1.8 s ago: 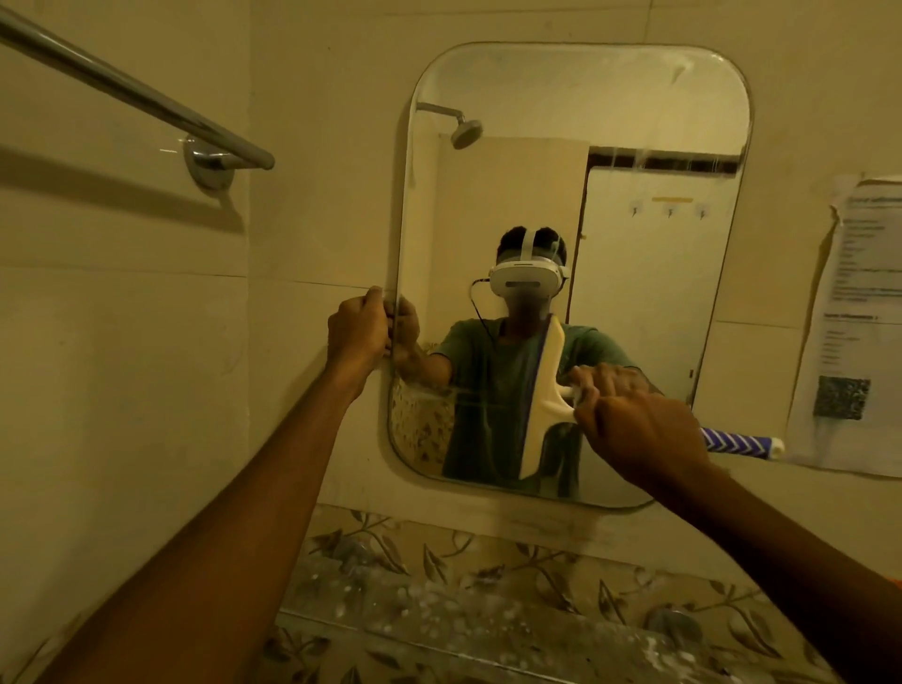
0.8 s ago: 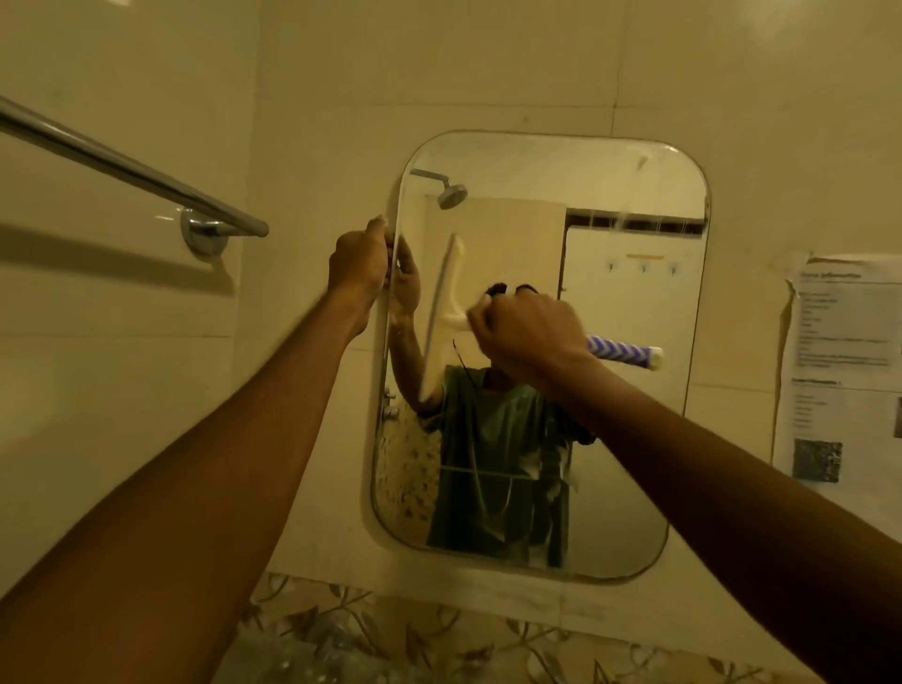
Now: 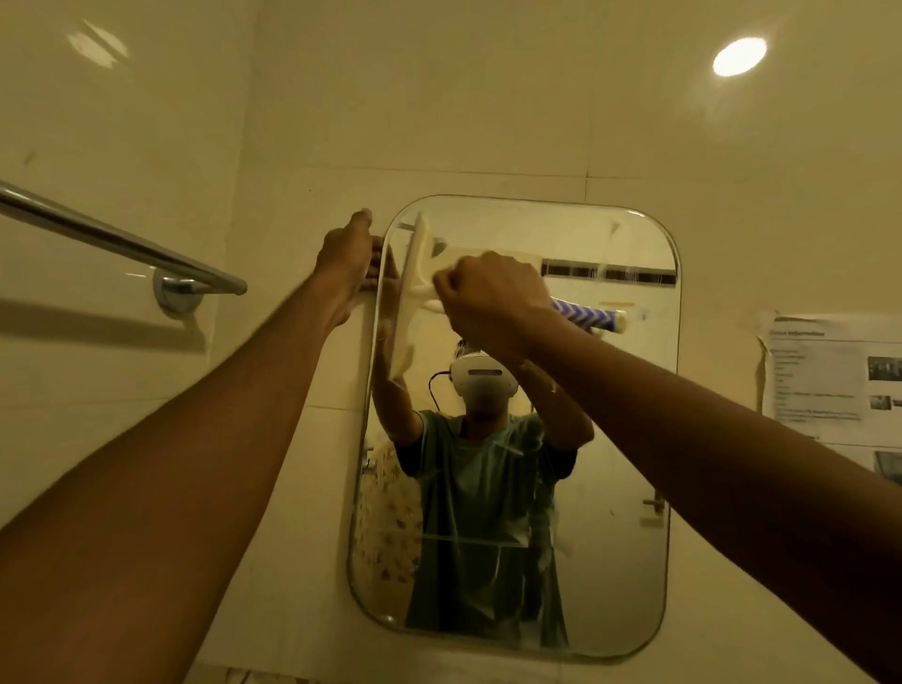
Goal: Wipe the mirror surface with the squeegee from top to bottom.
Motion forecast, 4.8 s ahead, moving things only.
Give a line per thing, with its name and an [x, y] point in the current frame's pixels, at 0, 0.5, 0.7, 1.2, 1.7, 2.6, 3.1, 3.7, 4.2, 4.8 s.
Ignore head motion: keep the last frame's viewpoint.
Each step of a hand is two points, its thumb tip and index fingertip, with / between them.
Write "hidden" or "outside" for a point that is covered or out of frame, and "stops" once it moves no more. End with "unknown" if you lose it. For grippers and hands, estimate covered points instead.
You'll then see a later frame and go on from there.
white squeegee with blue striped handle: [438, 298] [585, 292] [468, 270] [633, 273] [606, 272] [621, 347] [600, 459] [576, 496] [451, 406] [544, 438]
left hand: [368, 213]/[396, 248] [366, 233]/[386, 257] [368, 234]/[380, 264] [366, 243]/[379, 275] [370, 245]/[381, 278] [370, 271]/[375, 308] [369, 299]/[370, 338] [367, 321]/[368, 362] [357, 315]/[373, 356] [368, 331]/[375, 358]
right hand: [438, 267]/[461, 305] [595, 280]/[623, 306] [471, 245]/[493, 275] [659, 258]/[660, 297] [604, 251]/[587, 290] [617, 316]/[602, 344] [592, 449]/[578, 469] [579, 480]/[560, 509] [433, 399]/[439, 416] [542, 420]/[527, 449]

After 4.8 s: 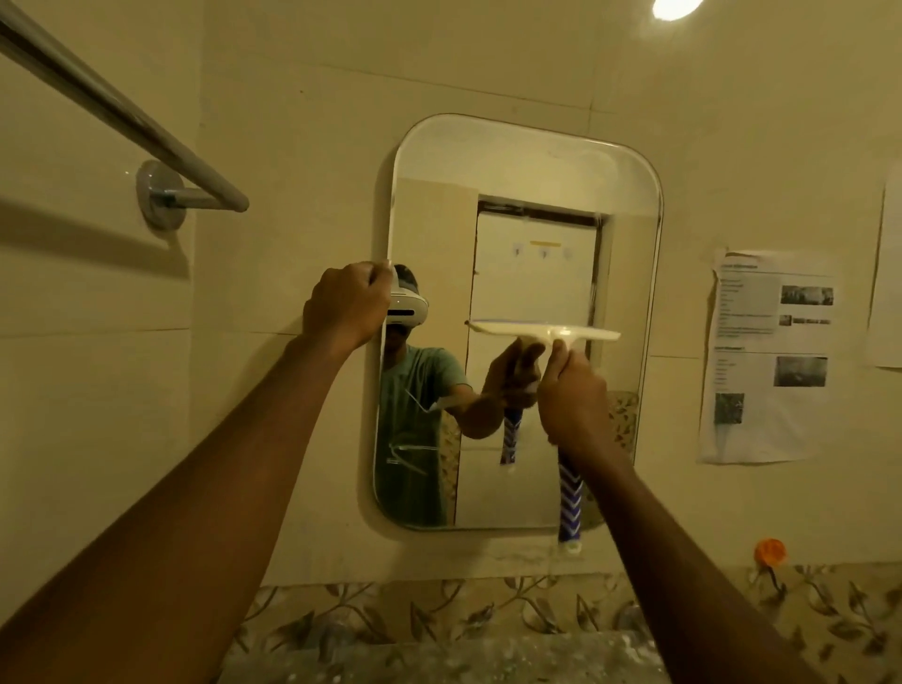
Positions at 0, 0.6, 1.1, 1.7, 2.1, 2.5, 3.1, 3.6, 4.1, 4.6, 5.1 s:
white squeegee with blue striped handle: [558, 355] [600, 360] [606, 272] [592, 291] [607, 236] [606, 262] [581, 365] [607, 359] [615, 388] [600, 436] [569, 465]
left hand: [382, 257]/[382, 287] [384, 277]/[380, 295] [383, 282]/[380, 304] [379, 281]/[380, 309] [377, 282]/[376, 309] [379, 284]/[376, 313] [379, 284]/[378, 323] [372, 324]/[371, 367] [371, 325]/[371, 368] [375, 337]/[367, 386] [378, 352]/[366, 399]
right hand: [557, 340]/[542, 366] [610, 348]/[588, 367] [604, 246]/[582, 280] [589, 269]/[569, 301] [607, 219]/[582, 257] [607, 243]/[583, 278] [586, 356]/[562, 381] [609, 344]/[585, 368] [620, 371]/[594, 394] [609, 418]/[583, 439] [578, 446]/[550, 473]

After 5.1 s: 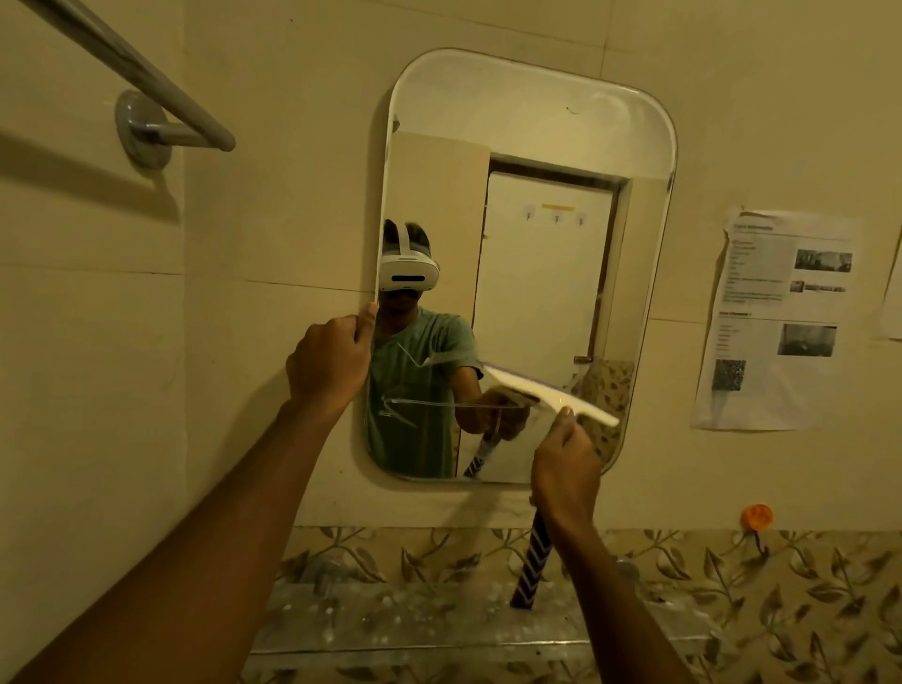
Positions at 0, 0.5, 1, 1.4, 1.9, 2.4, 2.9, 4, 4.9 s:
white squeegee with blue striped handle: [560, 423] [522, 428] [495, 434] [485, 416] [461, 390] [433, 421] [505, 453] [514, 461] [533, 420]
left hand: [372, 305]/[359, 351] [372, 304]/[358, 352] [372, 302]/[361, 349] [371, 301]/[362, 345] [371, 299]/[363, 345] [373, 304]/[363, 351] [370, 311]/[365, 359] [362, 328]/[367, 361] [367, 330]/[368, 355]
right hand: [569, 405]/[540, 431] [526, 415]/[505, 434] [494, 423]/[477, 440] [478, 411]/[465, 419] [454, 386]/[447, 399] [422, 430]/[432, 432] [496, 455]/[505, 458] [510, 465]/[509, 460] [529, 425]/[522, 424]

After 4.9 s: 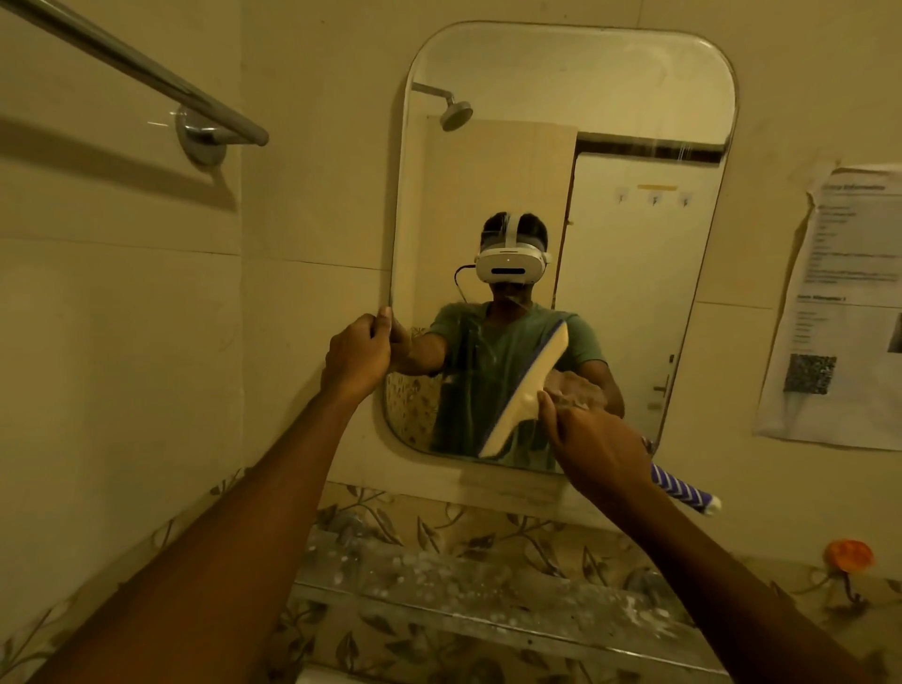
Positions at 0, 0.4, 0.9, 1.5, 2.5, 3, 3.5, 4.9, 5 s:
white squeegee with blue striped handle: [550, 406] [496, 390] [461, 433] [548, 456] [508, 353] [559, 433] [448, 417] [636, 501] [648, 509]
left hand: [386, 306]/[390, 330] [383, 307]/[388, 333] [383, 308]/[386, 331] [382, 311]/[385, 336] [383, 312]/[388, 338] [380, 313]/[386, 342] [383, 314]/[389, 340] [381, 325]/[382, 349] [382, 331]/[380, 353]
right hand: [543, 410]/[541, 410] [486, 397]/[493, 386] [440, 428]/[473, 452] [537, 456]/[554, 470] [497, 356]/[503, 362] [549, 437]/[553, 457] [430, 419]/[446, 434] [627, 503]/[638, 514] [638, 513]/[650, 524]

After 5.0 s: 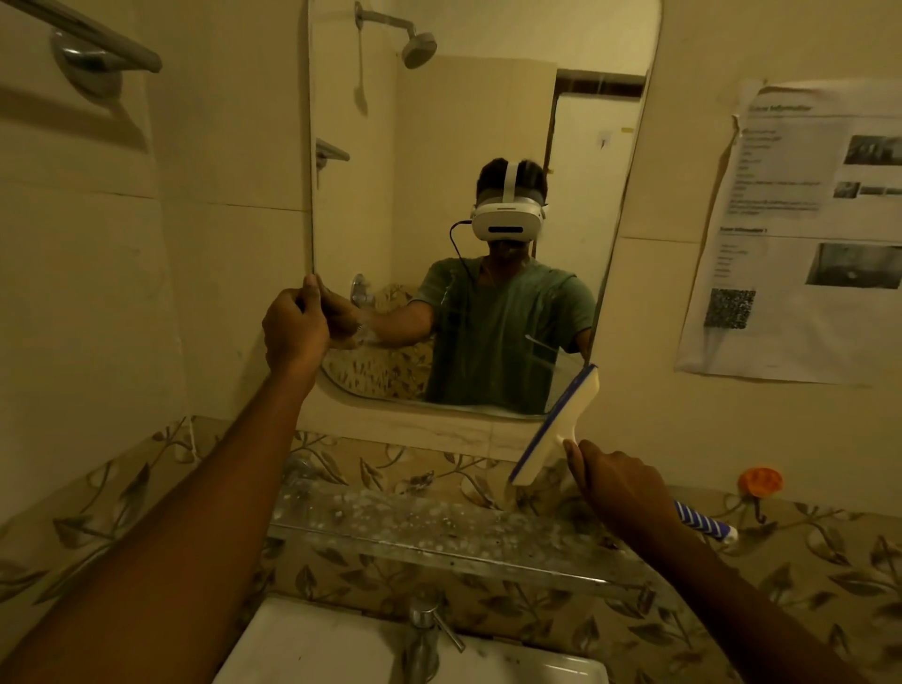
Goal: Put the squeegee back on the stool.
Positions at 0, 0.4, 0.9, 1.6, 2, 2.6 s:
white squeegee with blue striped handle: [574, 444] [581, 460] [600, 522] outside outside outside
left hand: [308, 275]/[313, 299] [330, 342]/[316, 355] [448, 475]/[441, 458] outside outside outside
right hand: [563, 447]/[577, 458] [575, 463]/[585, 481] [599, 503]/[584, 529] outside outside outside

